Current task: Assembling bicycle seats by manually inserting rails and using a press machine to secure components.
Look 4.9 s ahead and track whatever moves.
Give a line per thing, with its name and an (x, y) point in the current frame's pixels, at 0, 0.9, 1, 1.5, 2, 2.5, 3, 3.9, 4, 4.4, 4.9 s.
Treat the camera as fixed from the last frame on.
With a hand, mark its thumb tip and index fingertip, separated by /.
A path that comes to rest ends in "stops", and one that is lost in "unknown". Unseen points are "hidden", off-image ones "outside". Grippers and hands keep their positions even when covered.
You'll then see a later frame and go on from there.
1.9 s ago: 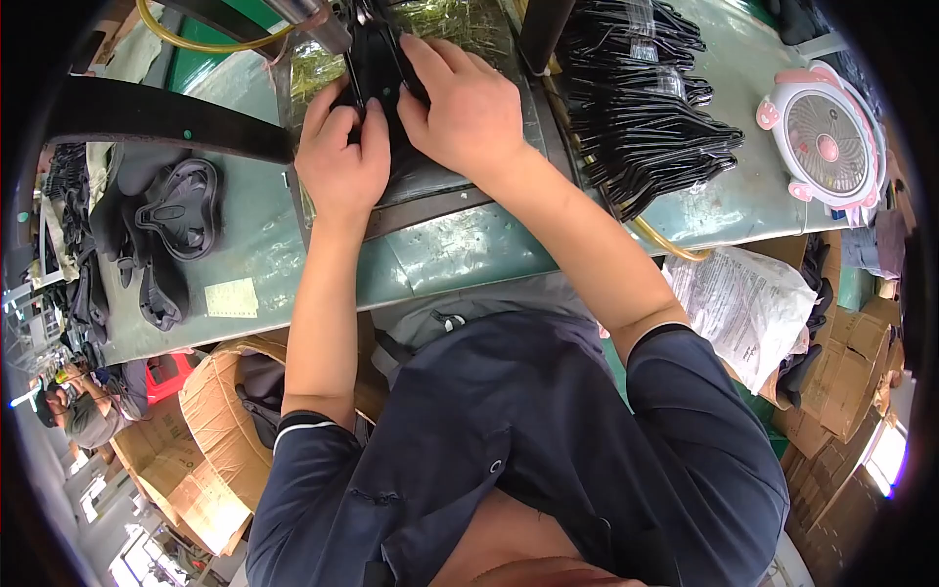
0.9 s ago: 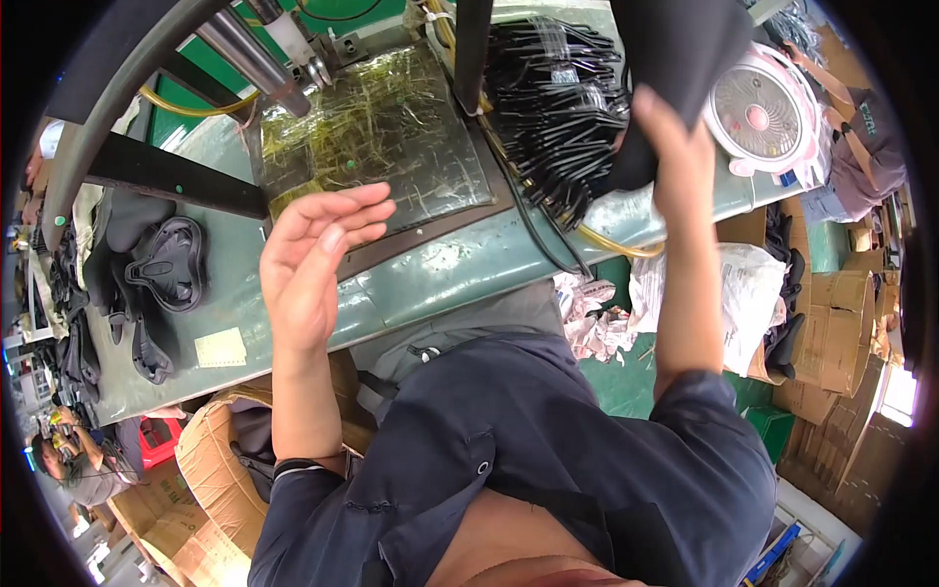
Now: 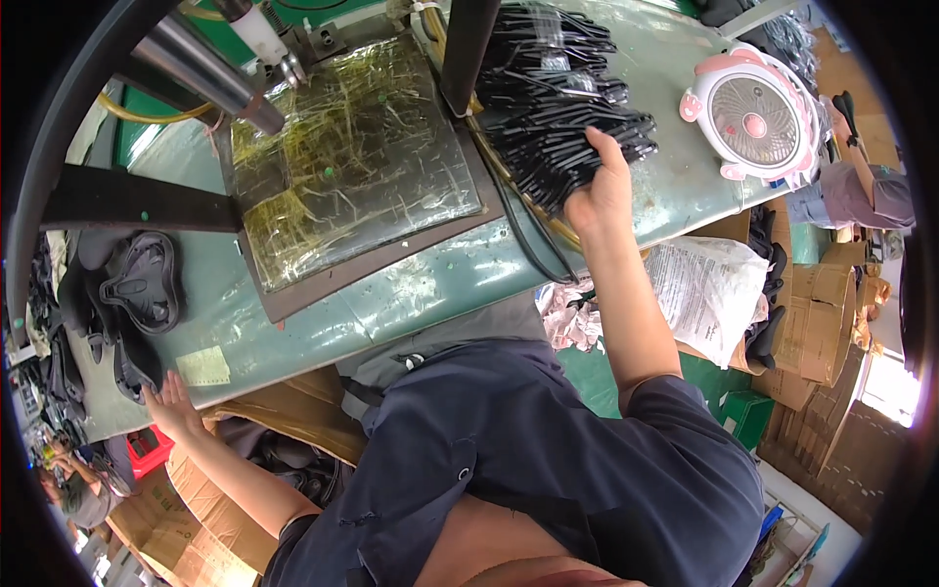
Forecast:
black bicycle saddle: (135, 362) (136, 371) (146, 381) (202, 388) (327, 296) (370, 279) (366, 284) (356, 295) (360, 280) (331, 185) (323, 171)
black metal saddle rail: hidden hidden hidden (588, 68) (649, 72) (405, 294) (382, 295) (358, 293) (345, 274) (329, 172) (317, 153)
left hand: (141, 385)/(154, 388) (136, 383)/(144, 384) (152, 401)/(155, 396) (233, 406)/(193, 386) (294, 294)/(216, 280) (280, 266)/(280, 243) (269, 273)/(278, 248) (323, 270)/(289, 247) (324, 267)/(288, 248) (335, 203)/(318, 221) (305, 181)/(269, 172)
right hand: (586, 129)/(576, 117) (616, 96)/(598, 82) (628, 96)/(608, 83) (632, 89)/(612, 75) (668, 108)/(654, 63) (416, 283)/(399, 261) (387, 284)/(372, 272) (348, 270)/(334, 256) (339, 248)/(321, 232) (356, 185)/(364, 161) (316, 171)/(351, 95)

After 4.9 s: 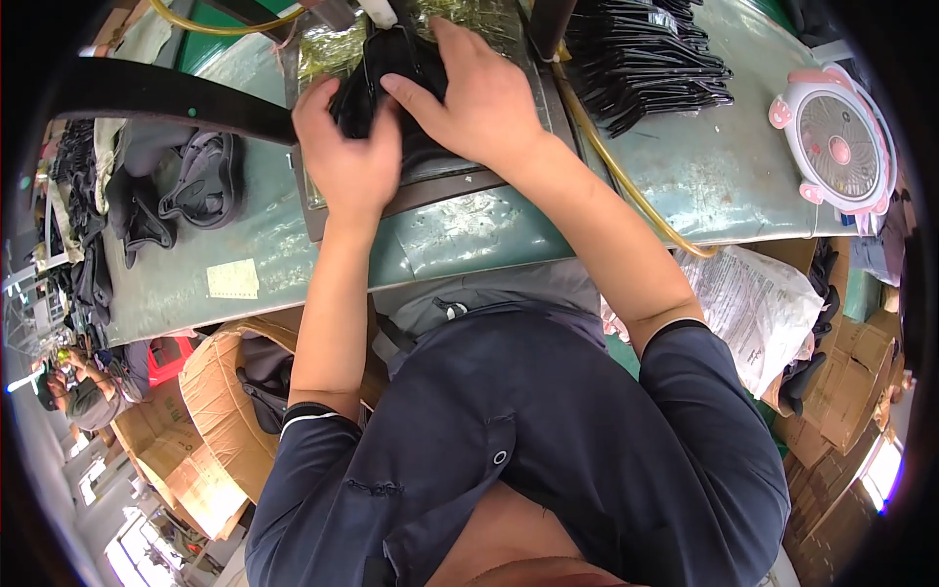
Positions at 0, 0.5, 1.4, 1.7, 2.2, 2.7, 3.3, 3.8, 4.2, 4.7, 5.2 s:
black bicycle saddle: (396, 91) (464, 237) outside outside hidden hidden hidden hidden hidden hidden hidden
black bicycle saddle: (202, 179) (202, 179) (208, 183) (209, 193) (410, 222) (421, 202) (416, 219) (420, 215) (400, 110) (394, 100) (559, 204)
black metal saddle rail: (392, 70) (458, 141) hidden hidden hidden hidden hidden hidden hidden hidden hidden
black metal saddle rail: hidden hidden hidden hidden (666, 67) (450, 219) (403, 227) (410, 206) (399, 88) (389, 67) (525, 122)
left hand: (375, 97)/(337, 84) (388, 152)/(419, 138) (179, 199)/(193, 221) (192, 217)/(191, 215) (359, 215)/(365, 186) (323, 177)/(325, 157) (313, 183)/(319, 165) (378, 200)/(359, 176) (395, 124)/(378, 138) (377, 97)/(332, 78) (410, 137)/(444, 120)
right hand: (388, 87)/(436, 20) (542, 155)/(538, 91) (703, 79)/(692, 65) (695, 74)/(681, 52) (690, 99)/(667, 29) (467, 206)/(445, 183) (407, 210)/(393, 200) (398, 192)/(385, 166) (420, 111)/(440, 64) (399, 79)/(437, 21) (559, 158)/(575, 94)

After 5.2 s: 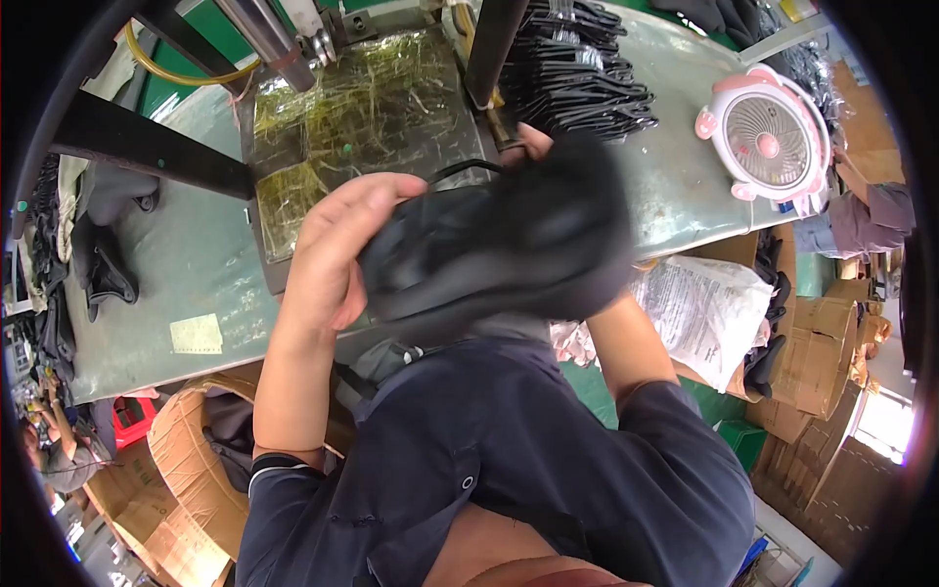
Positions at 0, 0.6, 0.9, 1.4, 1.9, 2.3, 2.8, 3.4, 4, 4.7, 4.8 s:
black bicycle saddle: (94, 252) (94, 252) (94, 252) (94, 252) (94, 252) (94, 252) (98, 236) (127, 246) (213, 340) (385, 241) (384, 247)
black bicycle saddle: (113, 283) (113, 283) (113, 283) (113, 283) (113, 283) (113, 283) (113, 283) (169, 297) (200, 311) stops
black bicycle saddle: (120, 191) (120, 191) (120, 191) (120, 191) (120, 191) (120, 191) (113, 185) (139, 213) (181, 219) stops
black bicycle saddle: hidden hidden hidden (123, 178) (123, 178) (123, 178) (123, 178) (165, 175) (222, 147) stops
black bicycle saddle: hidden hidden hidden hidden hidden hidden hidden (90, 275) (137, 273) stops
left hand: (362, 193)/(390, 174) (250, 323)/(240, 287) (59, 388)/(30, 362) unknown
right hand: (495, 200)/(506, 138) (661, 78)/(662, 60) (851, 187)/outside unknown

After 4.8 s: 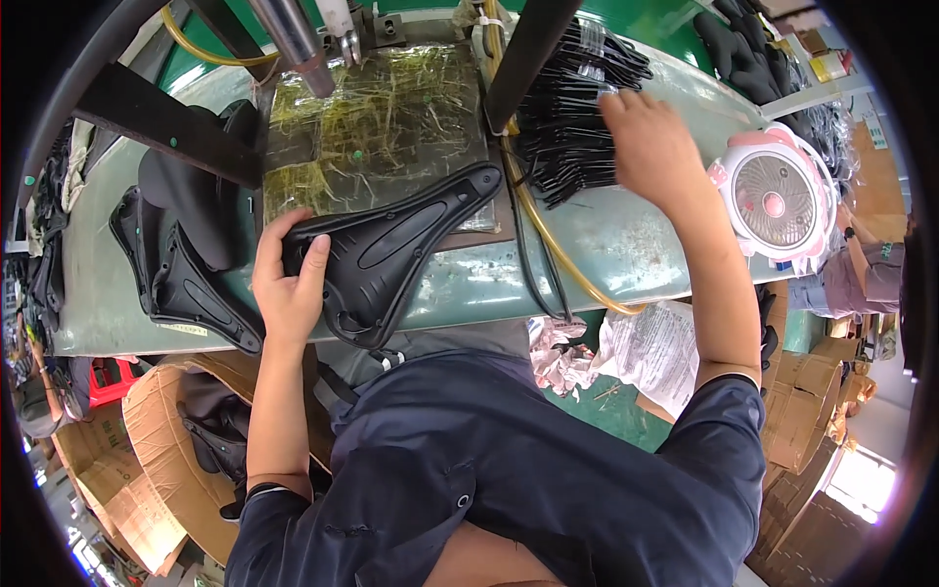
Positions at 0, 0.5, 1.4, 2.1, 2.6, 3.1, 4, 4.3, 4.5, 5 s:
black bicycle saddle: (381, 257) (387, 259) (390, 265) (376, 241) (363, 148) (372, 158) hidden hidden hidden hidden
black bicycle saddle: (195, 296) (195, 296) (195, 296) (195, 296) (195, 296) (195, 296) (195, 296) (185, 289) (232, 282) (346, 317)
black metal saddle rail: (605, 125) (528, 214) (377, 286) (367, 230) (355, 122) (358, 129) hidden hidden hidden hidden
black metal saddle rail: hidden hidden hidden hidden hidden hidden hidden hidden (614, 123) (592, 201)
left hand: (322, 238)/(301, 213) (300, 226)/(301, 208) (288, 224)/(307, 212) (342, 250)/(314, 223) (343, 151)/(326, 169) (351, 165)/(316, 135) (256, 349)/(279, 316) (229, 351)/(245, 313) (297, 318)/(300, 259) (319, 307)/(309, 271)
right hand: (620, 141)/(613, 122) (533, 252)/(543, 187) (399, 267)/(384, 253) (375, 202)/(375, 179) (380, 152)/(385, 110) (371, 151)/(416, 90) (670, 98)/(668, 77) (654, 148)/(637, 124) (629, 139)/(616, 116) (588, 247)/(604, 179)

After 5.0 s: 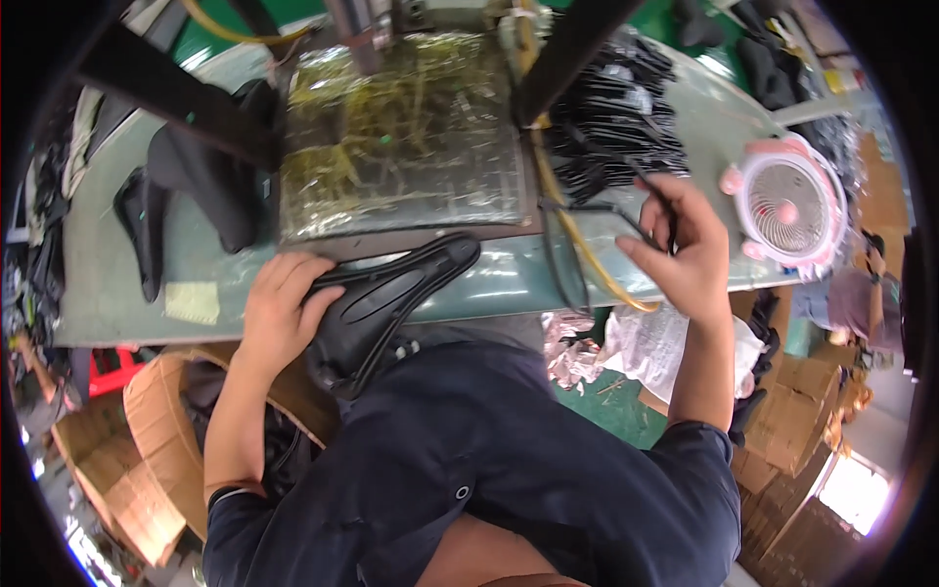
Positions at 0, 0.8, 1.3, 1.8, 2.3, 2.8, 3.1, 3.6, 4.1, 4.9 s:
black bicycle saddle: (374, 305) (394, 253) (378, 257) (402, 167) (390, 143) (443, 253) (714, 82) hidden hidden hidden
black bicycle saddle: (202, 176) (202, 176) (202, 176) (202, 176) (202, 176) (202, 176) (202, 176) (202, 176) (179, 168) (340, 255)
black metal saddle rail: (624, 198) (421, 272) (393, 259) (404, 137) (388, 108) (442, 223) hidden hidden hidden hidden
black metal saddle rail: hidden hidden hidden hidden hidden hidden hidden hidden (605, 139) (560, 197)
left hand: (339, 294)/(331, 257) (306, 207)/(325, 189) (317, 202)/(328, 184) (392, 182)/(371, 191) (370, 132)/(339, 116) (396, 203)/(396, 161) (347, 225)/(344, 182) (219, 253)/(236, 189) (184, 217)/(162, 204) (449, 231)/(437, 195)
right hand: (618, 242)/(636, 177) (440, 259)/(428, 243) (402, 238)/(392, 229) (418, 184)/(436, 132) (382, 137)/(436, 74) (509, 199)/(521, 136) (666, 109)/(663, 106) (672, 162)/(654, 128) (625, 164)/(610, 123) (597, 214)/(593, 176)

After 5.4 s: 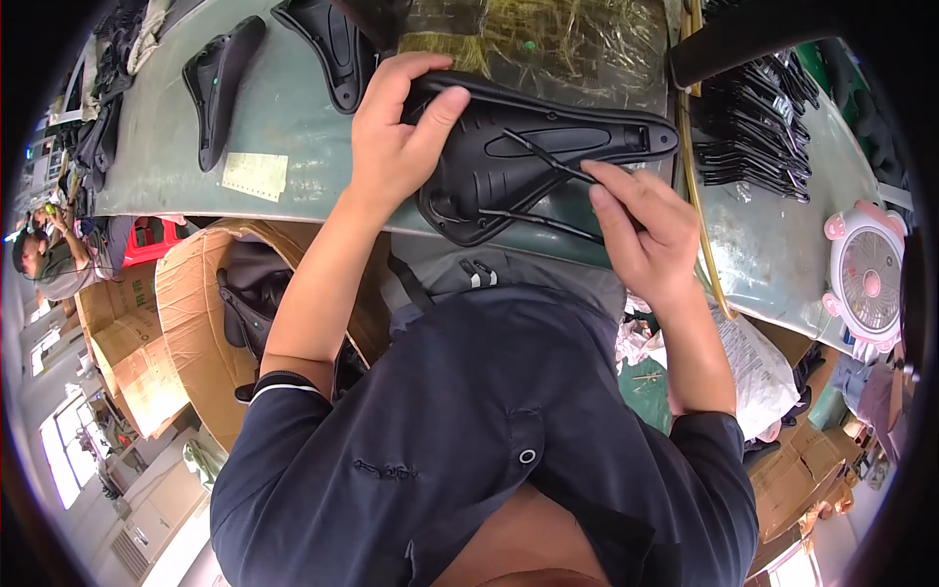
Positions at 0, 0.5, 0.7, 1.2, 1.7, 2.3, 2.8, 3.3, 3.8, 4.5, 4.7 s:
black bicycle saddle: (514, 154) (509, 155) (505, 156) (507, 161) (537, 75) (535, 46) (555, 139) hidden hidden hidden hidden
black bicycle saddle: (332, 41) (332, 41) (332, 41) (332, 41) (332, 41) (332, 41) (332, 41) (332, 41) (347, 22) (467, 121) (479, 164)
black metal saddle rail: (558, 194) (524, 186) (507, 181) (499, 169) (542, 51) (545, 8) (544, 101) hidden hidden hidden hidden
black metal saddle rail: hidden hidden hidden hidden hidden hidden hidden hidden hidden (771, 160) (680, 184)
left hand: (467, 96)/(448, 65) (404, 80)/(430, 70) (406, 79)/(433, 72) (421, 80)/(445, 72) (499, 107)/(481, 91) (516, 38)/(494, 21) (511, 109)/(501, 82) (496, 158)/(534, 144) (318, 91)/(365, 55) (562, 172)/(587, 116) (470, 120)/(465, 72)
right hand: (595, 188)/(590, 165) (553, 177)/(545, 157) (533, 167)/(524, 149) (524, 151)/(518, 135) (536, 96)/(590, 42) (534, 34)/outside (632, 138)/(659, 70) (859, 117)/(840, 104) (795, 173)/(786, 140) (755, 208)/(788, 146) (678, 221)/(702, 166)

